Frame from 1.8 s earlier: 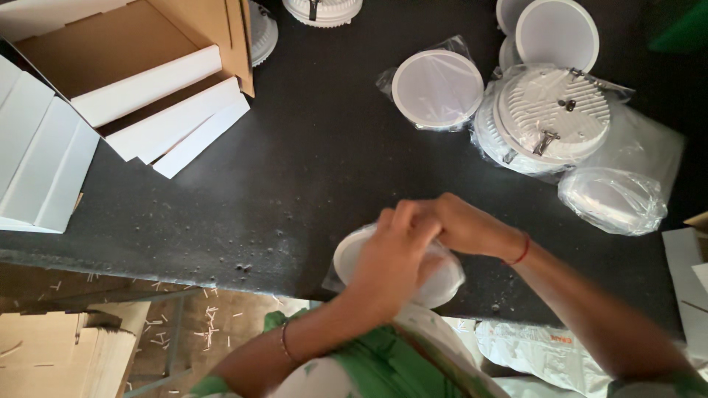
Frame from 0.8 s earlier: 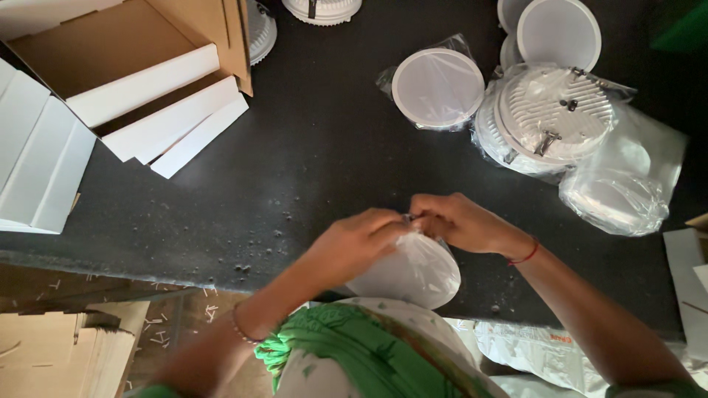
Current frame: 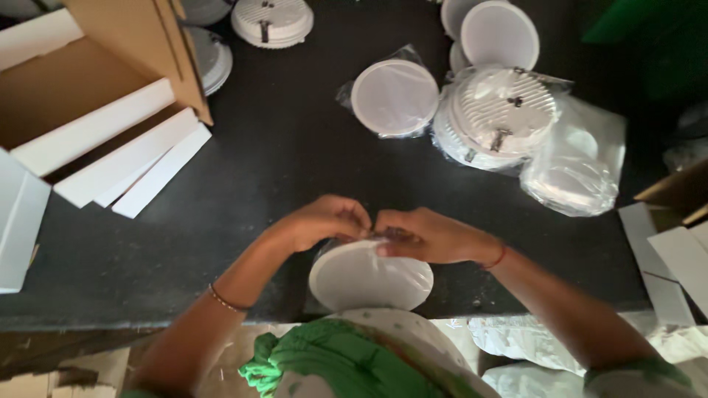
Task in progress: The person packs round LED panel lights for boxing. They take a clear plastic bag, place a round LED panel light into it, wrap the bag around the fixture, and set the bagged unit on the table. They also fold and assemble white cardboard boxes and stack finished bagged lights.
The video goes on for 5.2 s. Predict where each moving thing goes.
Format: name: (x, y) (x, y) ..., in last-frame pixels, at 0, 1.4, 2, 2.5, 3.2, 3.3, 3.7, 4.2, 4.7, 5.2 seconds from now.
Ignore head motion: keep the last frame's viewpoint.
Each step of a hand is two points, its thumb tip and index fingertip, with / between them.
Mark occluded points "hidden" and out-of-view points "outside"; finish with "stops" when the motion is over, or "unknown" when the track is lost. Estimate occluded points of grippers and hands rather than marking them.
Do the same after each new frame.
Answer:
round LED panel light in a clear bag: (371, 276) (397, 92) stops
round white LED panel light: (272, 18) (272, 18) (286, 51) (338, 237) (443, 208) (443, 215) stops
clear plastic bag: hidden hidden hidden hidden hidden hidden hidden (571, 156) (573, 153) (576, 174)
left hand: (362, 233)/(369, 227) (220, 262)/(207, 253) (232, 265)/(223, 257) (282, 232)/(285, 219) (280, 247)/(277, 239) (271, 244)/(266, 233) (352, 214)/(353, 195) (525, 213)/(536, 204) (548, 219)/(556, 186) (562, 209)/(559, 178)
right hand: (383, 251)/(381, 240) (300, 46)/(311, 47) (303, 58)/(309, 55) (394, 241)/(387, 238) (461, 246)/(450, 225) (459, 267)/(444, 243) (563, 201)/(564, 193) (551, 176)/(552, 176) (557, 169)/(557, 171) (593, 212)/(581, 214)

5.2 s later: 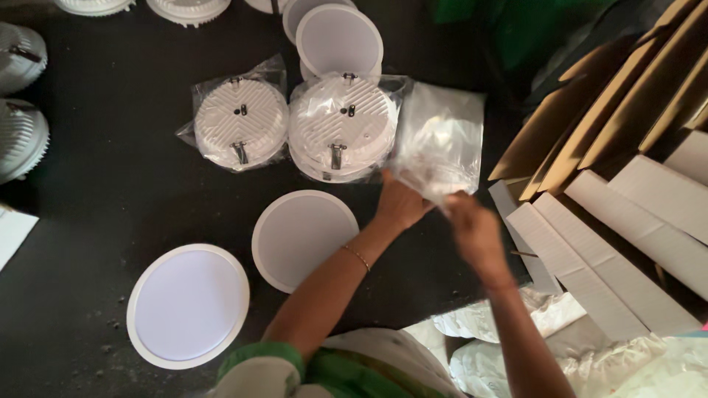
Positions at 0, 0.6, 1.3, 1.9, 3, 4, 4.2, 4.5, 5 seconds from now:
round white LED panel light: (188, 306) (188, 306) (188, 306) (188, 306) (180, 307) (239, 290) (220, 285) (168, 303) (197, 267)
clear plastic bag: (431, 166) (448, 261) (310, 250) (198, 304) (69, 257) (91, 281) (73, 298) (64, 306) (111, 259)
left hand: (441, 198)/(431, 168) (437, 229)/(449, 176) (248, 221)/(242, 215) (56, 260)/(103, 251) (70, 303)/(53, 260) (145, 336)/(139, 281) (150, 348)/(146, 293) (163, 343)/(154, 295) (184, 335)/(183, 294)
right hand: (453, 200)/(448, 203) (456, 241)/(463, 242) (341, 215)/(338, 208) (284, 201)/(281, 201) (231, 318)/(194, 303) (293, 254)/(286, 259) (265, 261)/(264, 262) (212, 315)/(211, 288) (249, 276)/(246, 267)

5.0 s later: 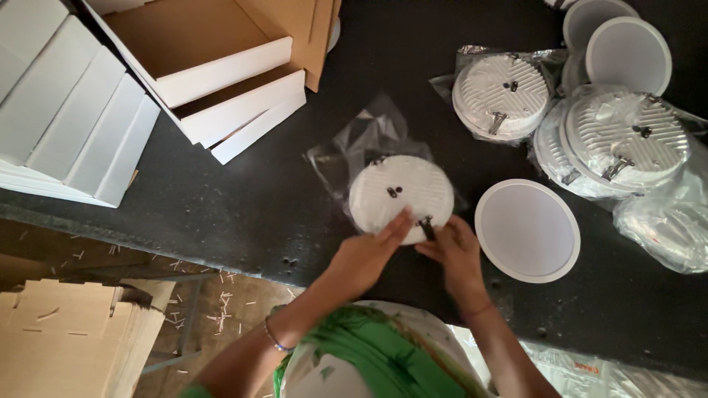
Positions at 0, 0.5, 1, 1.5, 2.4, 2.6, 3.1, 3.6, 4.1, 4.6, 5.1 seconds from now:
round white LED panel light: (400, 199) (390, 197) (392, 197) (397, 191) (414, 294) (417, 300) (416, 315) (409, 330) (414, 351) (498, 126) (551, 112)
clear plastic bag: (371, 160) (393, 181) (394, 203) (400, 191) (417, 288) (420, 295) (418, 310) (411, 328) (416, 349) (492, 125) (547, 110)
left hand: (383, 250)/(409, 217) (362, 255)/(397, 220) (351, 252)/(370, 198) (399, 218)/(415, 210) (407, 223)/(405, 217) (424, 232)/(419, 223) (430, 264)/(417, 254) (400, 270)/(405, 264) (384, 301)/(398, 287) (336, 244)/(325, 209) (341, 260)/(341, 235)
right hand: (439, 229)/(434, 220) (427, 230)/(425, 220) (434, 229)/(426, 221) (483, 252)/(464, 255) (429, 255)/(420, 248) (427, 250)/(415, 240) (429, 257)/(420, 256) (423, 268)/(420, 277) (422, 307)/(419, 291) (526, 151)/(523, 152) (521, 171)/(523, 166)

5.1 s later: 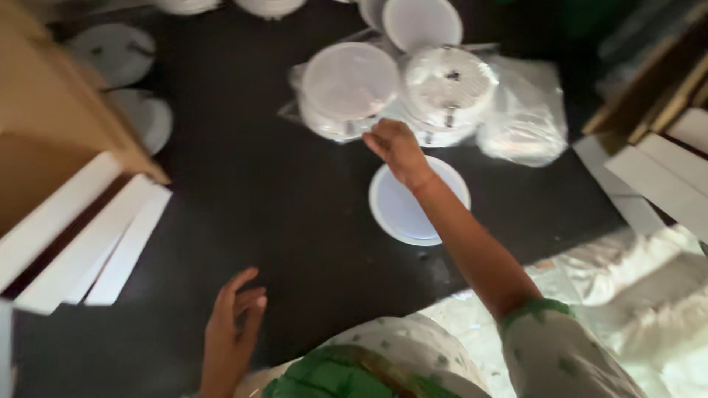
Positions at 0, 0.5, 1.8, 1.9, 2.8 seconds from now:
clear plastic bag: hidden (518, 110) (401, 249) (386, 252) (305, 263)
left hand: (259, 298)/(249, 276) (377, 262)/(380, 238) (353, 227)/(351, 219) (325, 237)/(324, 233) (224, 216)/(220, 248)
right hand: (378, 132)/(379, 126) (502, 153)/(511, 135) (429, 189)/(429, 181) (430, 184)/(430, 175) (337, 182)/(343, 183)

